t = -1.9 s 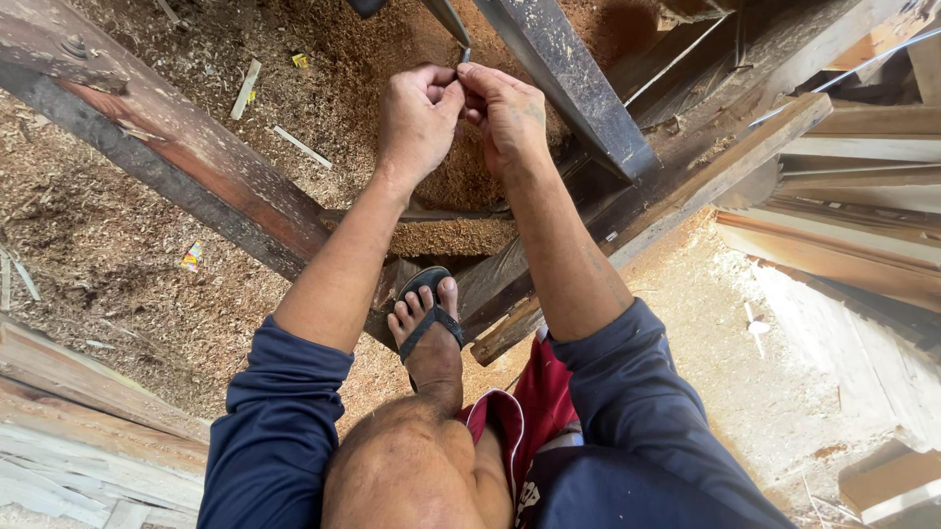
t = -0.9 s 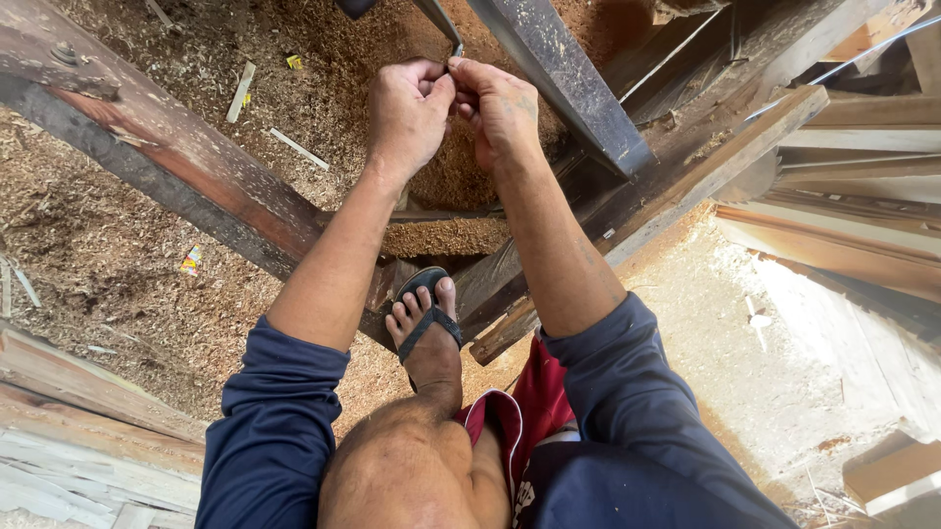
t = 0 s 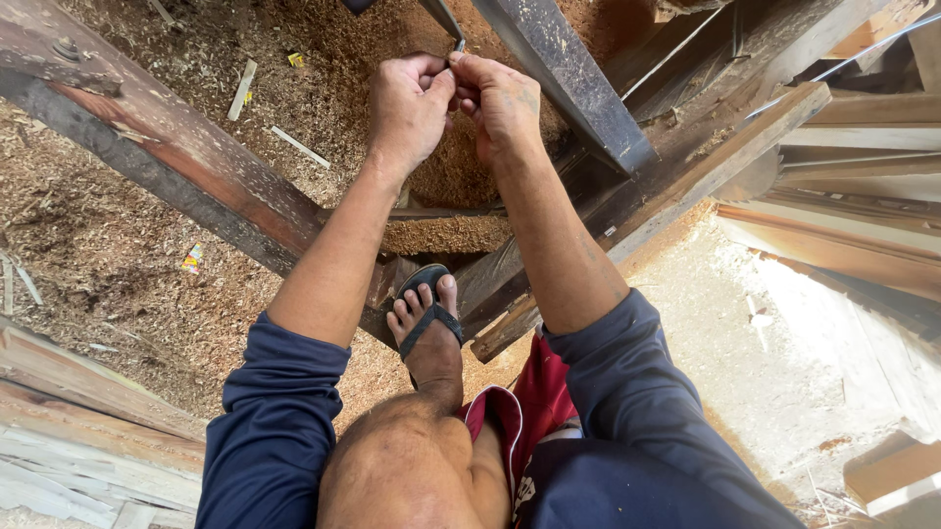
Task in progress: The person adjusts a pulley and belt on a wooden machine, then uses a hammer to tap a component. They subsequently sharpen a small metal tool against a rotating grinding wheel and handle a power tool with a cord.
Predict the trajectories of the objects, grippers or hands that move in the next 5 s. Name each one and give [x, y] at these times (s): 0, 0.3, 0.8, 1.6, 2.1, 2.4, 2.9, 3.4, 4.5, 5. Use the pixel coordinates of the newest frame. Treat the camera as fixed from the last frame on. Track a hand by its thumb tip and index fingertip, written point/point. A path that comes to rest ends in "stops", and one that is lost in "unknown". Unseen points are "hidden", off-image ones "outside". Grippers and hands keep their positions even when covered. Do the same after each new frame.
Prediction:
small metal tool bit: [457, 51] [456, 50] [486, 113] [476, 68] [470, 51] [469, 48] [468, 52] [467, 53] [473, 60] [475, 63]
left hand: [451, 72]/[459, 77] [453, 74]/[461, 73] [481, 122]/[480, 102] [475, 91]/[473, 77] [468, 74]/[468, 67] [467, 74]/[468, 68] [467, 75]/[469, 72] [467, 75]/[468, 73] [466, 84]/[467, 73] [474, 85]/[472, 72]
right hand: [458, 58]/[457, 62] [460, 57]/[456, 55] [484, 127]/[488, 100] [480, 82]/[475, 65] [475, 61]/[468, 55] [475, 57]/[469, 53] [473, 58]/[467, 54] [475, 59]/[468, 60] [475, 73]/[469, 59] [477, 74]/[474, 61]

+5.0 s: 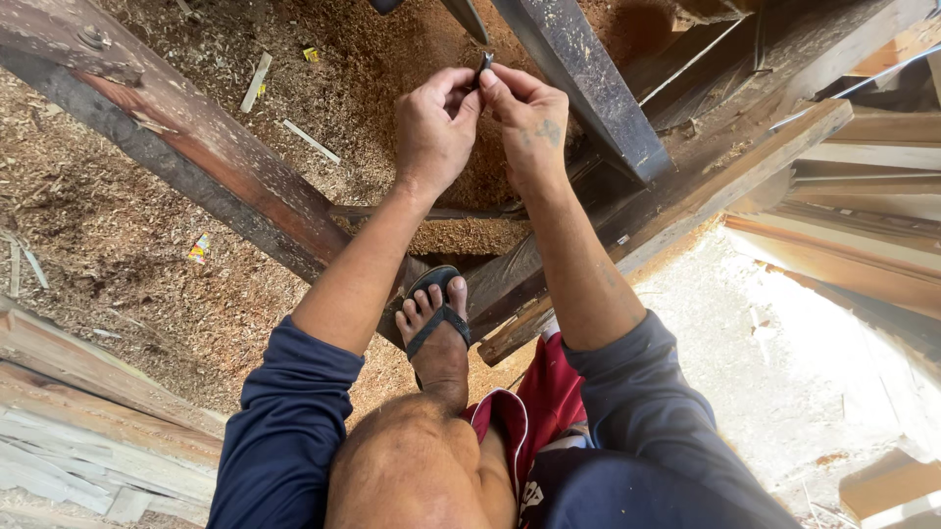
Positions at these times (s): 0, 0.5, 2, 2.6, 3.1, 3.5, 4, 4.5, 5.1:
small metal tool bit: [482, 68] [482, 60] [480, 65] [480, 65] [481, 63] [482, 67] [479, 62] [479, 72] [484, 92]
left hand: [481, 89]/[478, 76] [483, 84]/[481, 76] [481, 83]/[484, 83] [481, 82]/[483, 84] [482, 82]/[484, 83] [484, 83]/[485, 85] [483, 81]/[484, 82] [481, 84]/[483, 82] [483, 109]/[485, 89]
right hand: [484, 78]/[481, 65] [484, 69]/[482, 62] [487, 68]/[482, 70] [491, 69]/[483, 68] [494, 68]/[485, 69] [493, 69]/[486, 70] [491, 67]/[485, 67] [488, 70]/[482, 72] [486, 100]/[486, 84]

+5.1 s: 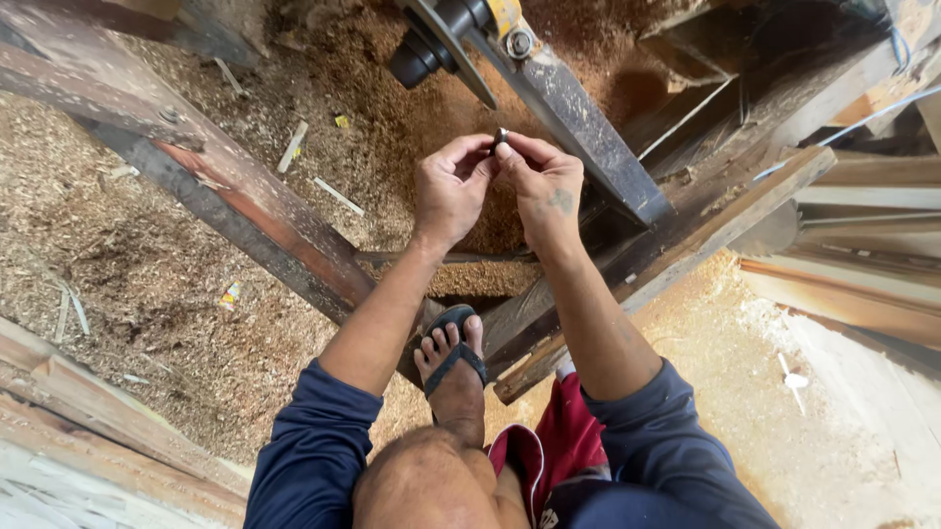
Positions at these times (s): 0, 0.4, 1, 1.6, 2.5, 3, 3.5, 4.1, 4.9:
small metal tool bit: [498, 140] [507, 139] [500, 118] [496, 115] [494, 113] [493, 113] [493, 115] [509, 148] [496, 119]
left hand: [497, 154]/[499, 136] [503, 153]/[505, 133] [494, 141]/[502, 128] [494, 131]/[499, 127] [492, 130]/[497, 130] [493, 129]/[498, 129] [494, 132]/[500, 130] [504, 160]/[508, 137] [504, 138]/[502, 125]
right hand: [500, 147]/[500, 132] [508, 150]/[509, 135] [499, 127]/[500, 116] [495, 120]/[495, 114] [492, 118]/[495, 113] [494, 118]/[494, 115] [494, 118]/[494, 116] [509, 162]/[516, 147] [503, 122]/[500, 120]

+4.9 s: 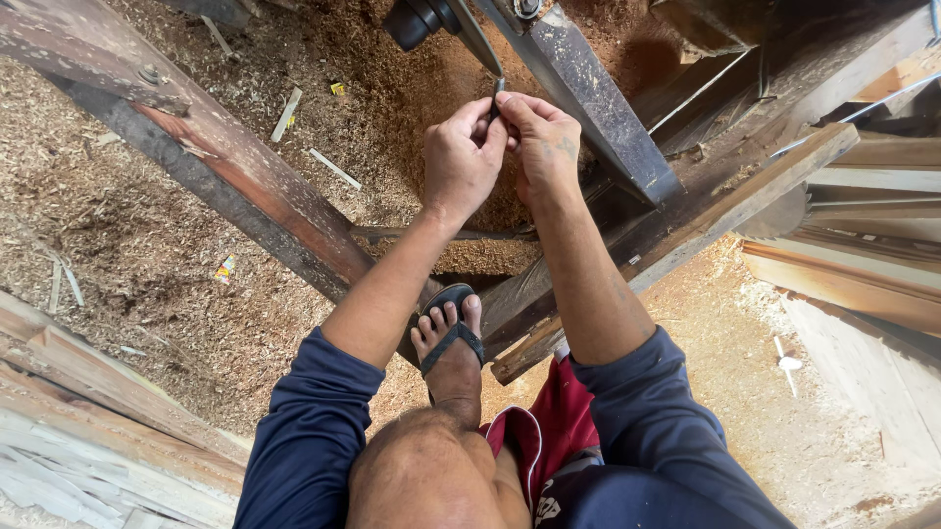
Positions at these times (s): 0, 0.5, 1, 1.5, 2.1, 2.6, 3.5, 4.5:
small metal tool bit: [497, 94] [499, 90] [498, 89] [497, 89] [497, 86] [501, 113] [506, 138] [502, 118]
left hand: [504, 115]/[503, 100] [503, 109]/[506, 100] [501, 108]/[506, 101] [500, 109]/[507, 101] [500, 110]/[505, 100] [500, 130]/[500, 108] [505, 158]/[496, 125] [504, 143]/[494, 112]
right hand: [504, 97]/[501, 96] [503, 92]/[502, 93] [502, 92]/[501, 93] [501, 91]/[502, 94] [501, 91]/[503, 95] [503, 119]/[505, 110] [510, 146]/[510, 132] [503, 124]/[498, 107]

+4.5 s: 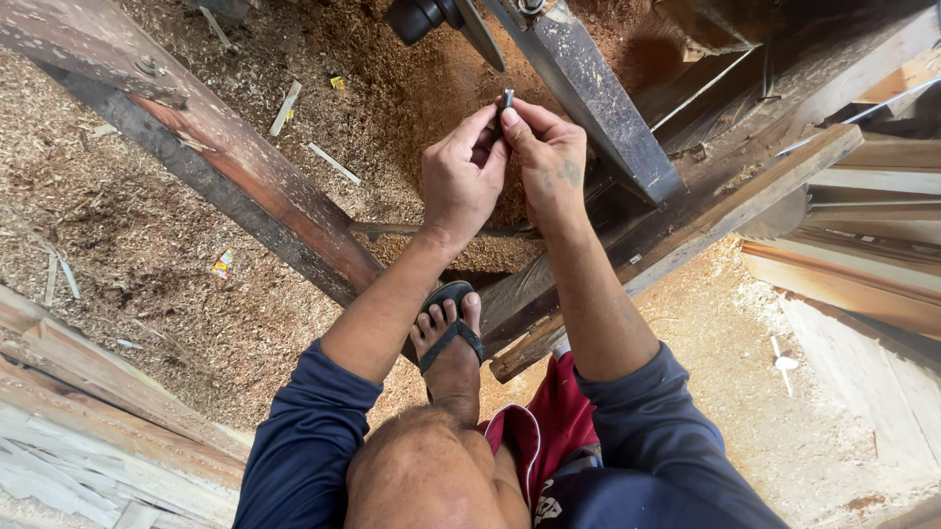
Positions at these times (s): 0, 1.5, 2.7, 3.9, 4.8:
small metal tool bit: [504, 106] [502, 81] [504, 79] [509, 77] [509, 71]
left hand: [506, 132]/[496, 99] [508, 105]/[508, 93] [509, 103]/[513, 89] stops
right hand: [505, 113]/[500, 95] [502, 88]/[503, 82] [504, 86]/[502, 84] [510, 82]/[506, 81] [505, 78]/[509, 76]

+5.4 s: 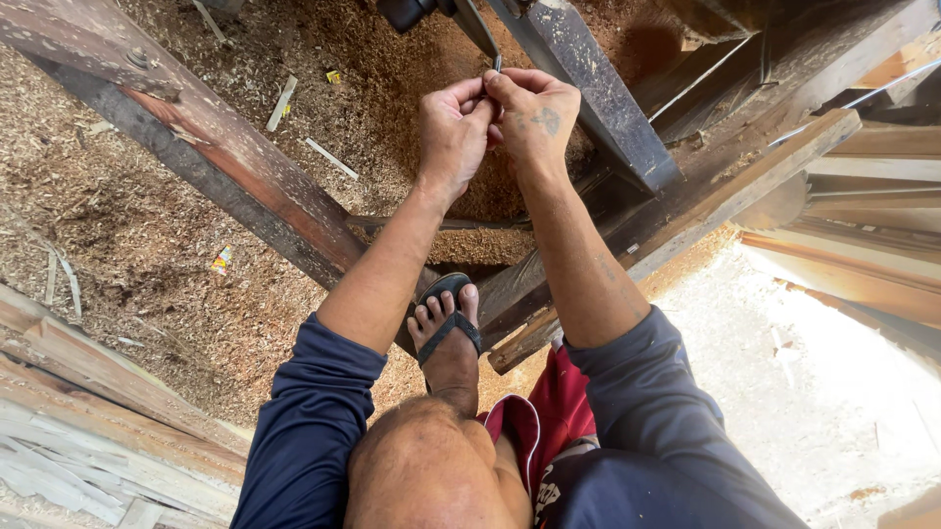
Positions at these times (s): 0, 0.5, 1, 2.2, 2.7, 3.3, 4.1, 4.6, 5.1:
small metal tool bit: [496, 66] [494, 63] [496, 64] [516, 123] [512, 90] [507, 75] [508, 74] [512, 88] [527, 197]
left hand: [496, 93]/[506, 81] [493, 90]/[503, 81] [494, 89]/[506, 82] [508, 142]/[511, 113] [505, 117]/[512, 92] [505, 98]/[513, 93] [505, 93]/[517, 99] [504, 117]/[512, 93] [519, 209]/[517, 181]
right hand: [492, 71]/[495, 72] [492, 68]/[494, 71] [492, 68]/[493, 72] [510, 140]/[518, 120] [507, 101]/[513, 92] [505, 79]/[508, 83] [502, 78]/[506, 83] [507, 105]/[509, 94] [524, 217]/[530, 188]

